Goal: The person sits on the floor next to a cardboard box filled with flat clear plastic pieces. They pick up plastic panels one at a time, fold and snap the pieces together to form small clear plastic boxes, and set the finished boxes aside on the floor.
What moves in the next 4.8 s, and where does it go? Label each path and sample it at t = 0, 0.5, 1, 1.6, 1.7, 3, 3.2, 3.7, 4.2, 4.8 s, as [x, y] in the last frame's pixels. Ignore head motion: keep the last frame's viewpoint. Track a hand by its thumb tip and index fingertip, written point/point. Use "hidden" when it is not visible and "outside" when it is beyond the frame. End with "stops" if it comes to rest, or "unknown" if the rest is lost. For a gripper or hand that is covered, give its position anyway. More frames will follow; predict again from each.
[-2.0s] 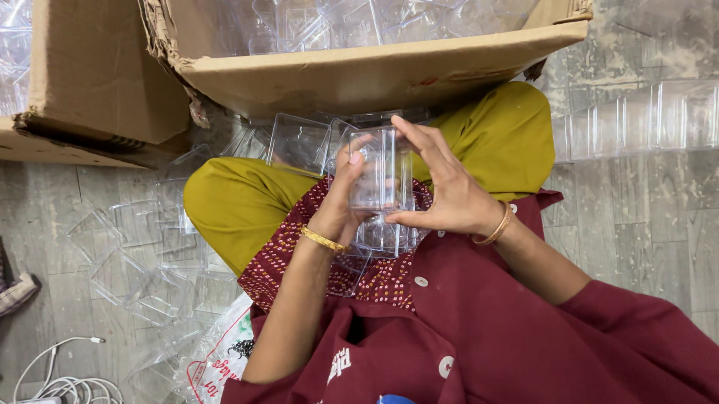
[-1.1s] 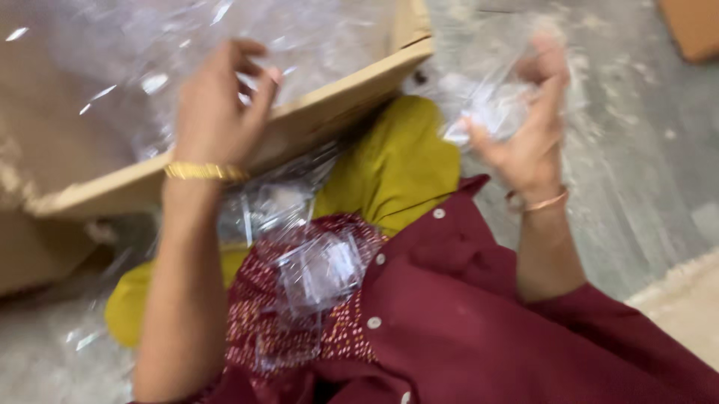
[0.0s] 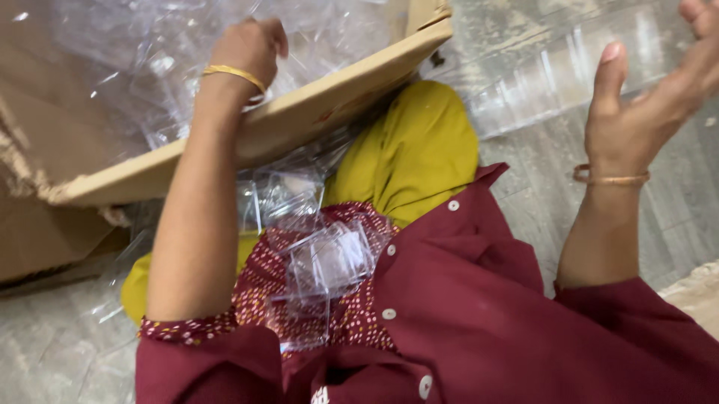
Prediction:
clear plastic box: [635, 50] [635, 50] [635, 50] [635, 50] [635, 50] [635, 50] [635, 50] [635, 50] [635, 50] [626, 21]
row of clear plastic boxes: [545, 84] [545, 84] [545, 84] [545, 84] [545, 84] [545, 84] [545, 84] [545, 84] [545, 84] [547, 60]
clear plastic box base: hidden [242, 207] [293, 203] [314, 205] [315, 206] [647, 28] [653, 17] [639, 18] [656, 30] [658, 20]
clear plastic lid: hidden hidden [340, 146] [338, 176] [331, 197] [680, 21] [685, 11] [670, 9] [688, 27] [690, 13]
left hand: [271, 43]/[281, 47] [166, 215]/[150, 194] [240, 209]/[241, 191] [263, 195]/[289, 163] [268, 193]/[299, 164] [270, 48]/[252, 40] [276, 61]/[263, 73] [276, 65]/[264, 78] [266, 61]/[255, 75] [254, 88]/[245, 97]
right hand: [590, 67]/[649, 21] [326, 156]/[316, 133] [362, 139]/[358, 128] [345, 226]/[326, 143] [346, 243]/[314, 143] [574, 67]/outside [625, 50]/outside [610, 53]/outside [581, 111]/[616, 95] [467, 114]/[530, 100]

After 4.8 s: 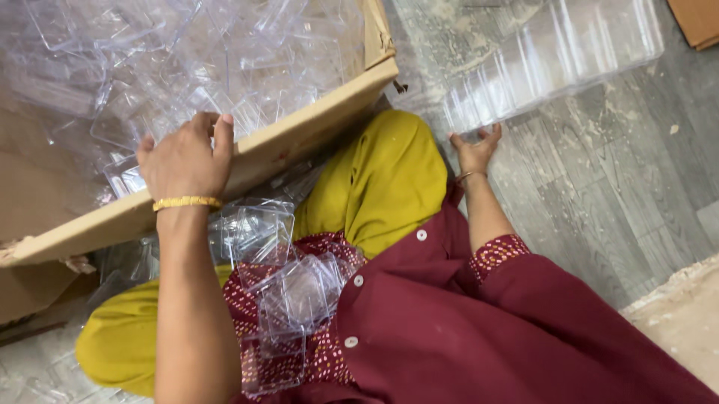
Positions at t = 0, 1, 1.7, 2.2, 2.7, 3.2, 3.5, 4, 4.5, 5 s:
row of clear plastic boxes: [511, 76] outside outside hidden hidden hidden hidden hidden hidden hidden
clear plastic box base: hidden hidden hidden [127, 185] [168, 304] [168, 316] [177, 325] [180, 308] [21, 395] [57, 367]
clear plastic lid: hidden hidden hidden hidden [300, 182] [256, 229] [237, 291] [155, 328] [132, 346] [129, 338]
left hand: [224, 119]/[217, 128] [234, 189]/[225, 178] [319, 74]/[305, 51] [161, 136]/[133, 105] [148, 281]/[207, 223] [165, 259]/[231, 208] [188, 250]/[254, 206] [189, 239]/[245, 201] [25, 357]/[95, 269] [53, 322]/[124, 244]
right hand: [445, 126]/[505, 110] [479, 17]/[531, 3] [445, 56]/[455, 36] [346, 184]/[334, 170] [340, 167]/[332, 158] [331, 188]/[311, 150] [321, 273]/[293, 220] [301, 276]/[240, 184] [288, 282]/[221, 202] [287, 276]/[223, 202]

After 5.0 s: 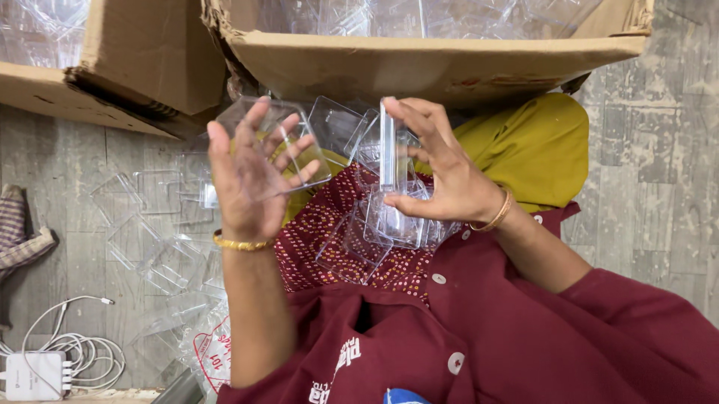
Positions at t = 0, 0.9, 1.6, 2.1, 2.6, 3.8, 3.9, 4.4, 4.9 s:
clear plastic box base: [273, 149] [396, 151] [422, 146] [595, 171] [605, 167] stops
clear plastic lid: [389, 146] [445, 149] [464, 142] [618, 169] [634, 165] stops
clear plastic box base: hidden hidden hidden hidden hidden [396, 136] [401, 137] [423, 142] [445, 148]
clear plastic lid: hidden hidden hidden hidden hidden [464, 129] [494, 125] [467, 143] [493, 147]
left hand: [205, 132]/[266, 104] [369, 113]/[406, 115] [408, 114]/[395, 100] [385, 16]/outside outside [349, 113]/[389, 110] [355, 114]/[392, 110] [377, 119]/[400, 115] [398, 128]/[416, 124]
right hand: [388, 203]/[390, 105] [406, 209]/[427, 100] [428, 202]/[461, 109] [575, 173]/[633, 156] [406, 147]/[414, 127] [414, 183]/[444, 123] [415, 189]/[456, 88] [409, 205]/[436, 98] [404, 214]/[438, 109]

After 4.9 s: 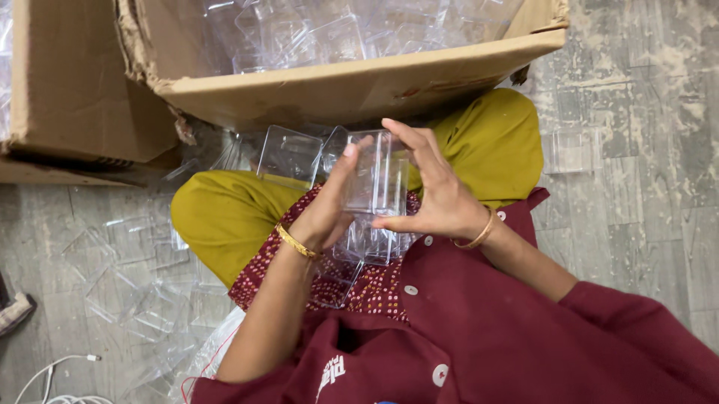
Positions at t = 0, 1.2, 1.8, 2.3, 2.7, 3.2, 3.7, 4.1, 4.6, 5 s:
clear plastic box base: [368, 173] [599, 147] stops
clear plastic lid: [397, 174] [629, 142] [611, 148] stops
clear plastic box base: hidden hidden [269, 133] [299, 149] [332, 158] [333, 173] [314, 160] [354, 168] [357, 171] [364, 170]
clear plastic lid: hidden hidden hidden hidden hidden hidden hidden [392, 144] [389, 160] [393, 169]
left hand: [354, 144]/[377, 135] [311, 46]/[307, 20] [165, 127]/[226, 86] [270, 126]/[281, 125] [276, 135]/[313, 118] [349, 168]/[295, 111] [269, 139]/[303, 102] [304, 130]/[362, 132] [328, 126]/[373, 134] [342, 126]/[390, 135]
right hand: [374, 227]/[388, 120] [562, 146]/[633, 125] [388, 152]/[386, 135] [417, 160]/[412, 135] [369, 138]/[351, 129] [364, 164]/[365, 165] [402, 147]/[394, 120] [414, 165]/[407, 148] [390, 215]/[400, 106] [391, 221]/[382, 119]

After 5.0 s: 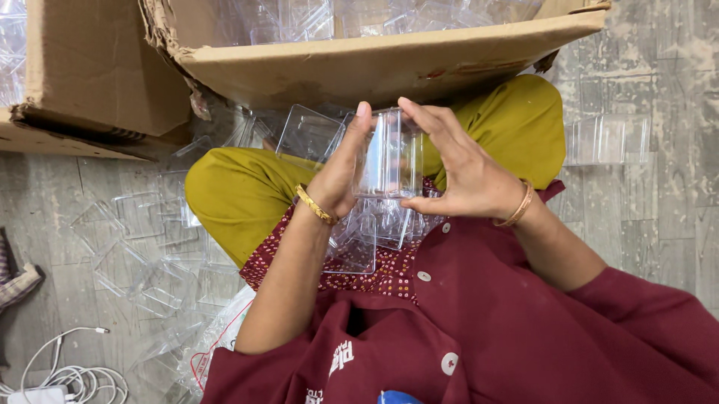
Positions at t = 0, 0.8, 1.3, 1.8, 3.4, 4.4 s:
clear plastic box base: [380, 154] [451, 141] [642, 136] [644, 131] [653, 132] [653, 132]
clear plastic lid: [410, 154] [450, 156] [649, 139] [653, 134] [672, 130] [672, 130]
clear plastic box base: [348, 244] [348, 244] [322, 201] [314, 128] [382, 152] [702, 117]
clear plastic lid: hidden hidden hidden hidden [415, 151] outside
left hand: [360, 108]/[406, 120] [373, 124]/[383, 124] [319, 190]/[314, 167] [262, 103]/[288, 94] [354, 120]/[385, 122] outside
right hand: [405, 207]/[403, 101] [435, 196]/[463, 103] [603, 148]/[660, 121] [610, 133]/[680, 110] [397, 205]/[406, 98] [651, 138]/outside

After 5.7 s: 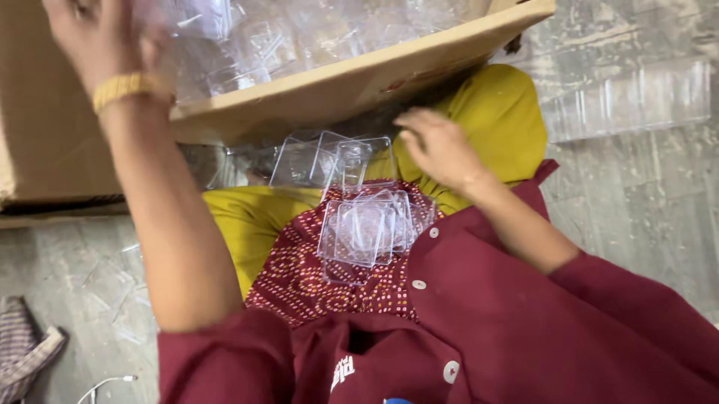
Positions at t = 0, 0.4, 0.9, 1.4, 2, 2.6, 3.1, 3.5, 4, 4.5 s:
clear plastic box base: [169, 28] [301, 175] [334, 192] [345, 188] [353, 182] [359, 179] [358, 174] stops
clear plastic lid: hidden [393, 127] [355, 163] [365, 178] [385, 179] [392, 176] [391, 172] [393, 171] [395, 175] [397, 165]
left hand: outside [278, 205]/[259, 170] [300, 181]/[322, 168] [325, 186]/[337, 146] [345, 178]/[347, 144] [351, 176]/[353, 141] [375, 195]/[348, 120] [398, 233]/[344, 109] [401, 237]/[351, 113] [370, 176]/[353, 120]
right hand: [409, 134]/[403, 118] [421, 119]/[412, 105] [370, 216]/[365, 181] [381, 219]/[368, 145] [389, 228]/[370, 132] [389, 230]/[375, 132] [391, 222]/[377, 123] [399, 222]/[379, 121] [404, 224]/[384, 128] [393, 218]/[384, 119]

